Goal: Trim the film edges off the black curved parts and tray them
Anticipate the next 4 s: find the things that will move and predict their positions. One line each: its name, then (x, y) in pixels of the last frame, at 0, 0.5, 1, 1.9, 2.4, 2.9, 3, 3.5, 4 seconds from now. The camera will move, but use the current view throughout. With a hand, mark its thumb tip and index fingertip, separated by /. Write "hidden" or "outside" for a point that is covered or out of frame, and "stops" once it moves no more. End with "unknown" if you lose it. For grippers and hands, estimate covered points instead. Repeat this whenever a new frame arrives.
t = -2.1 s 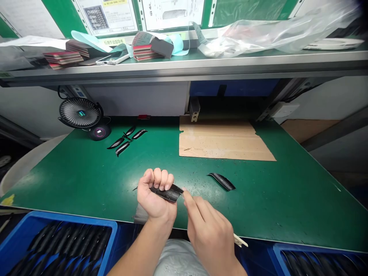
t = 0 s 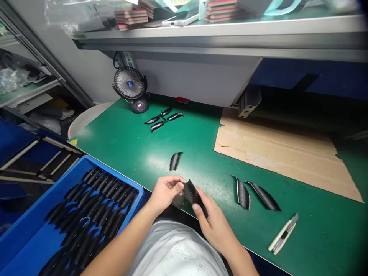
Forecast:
black curved part: (193, 195) (168, 188) (167, 190) (172, 191) (180, 193) (171, 190) (177, 194) (172, 194) (160, 190)
left hand: (186, 186)/(187, 186) (151, 160)/(153, 159) (150, 162)/(151, 157) (148, 162)/(152, 161) (148, 162)/(152, 161) (147, 161)/(151, 161) (148, 161)/(151, 161) (145, 161)/(149, 161) (144, 161)/(148, 162)
right hand: (196, 203)/(193, 186) (179, 196)/(178, 182) (176, 199)/(174, 185) (184, 198)/(181, 186) (182, 192)/(181, 181) (181, 196)/(178, 184) (181, 197)/(179, 184) (181, 199)/(178, 187) (181, 202)/(174, 190)

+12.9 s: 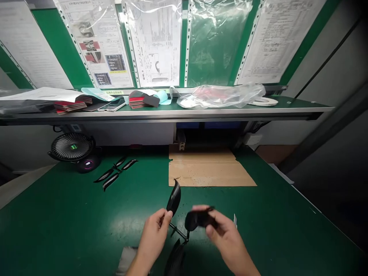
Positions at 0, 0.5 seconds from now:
black sprue with curved parts: (179, 232) (190, 245)
left hand: (171, 211)/(164, 226) (188, 249)/(192, 252)
right hand: (207, 229)/(196, 214) (198, 201)/(199, 207)

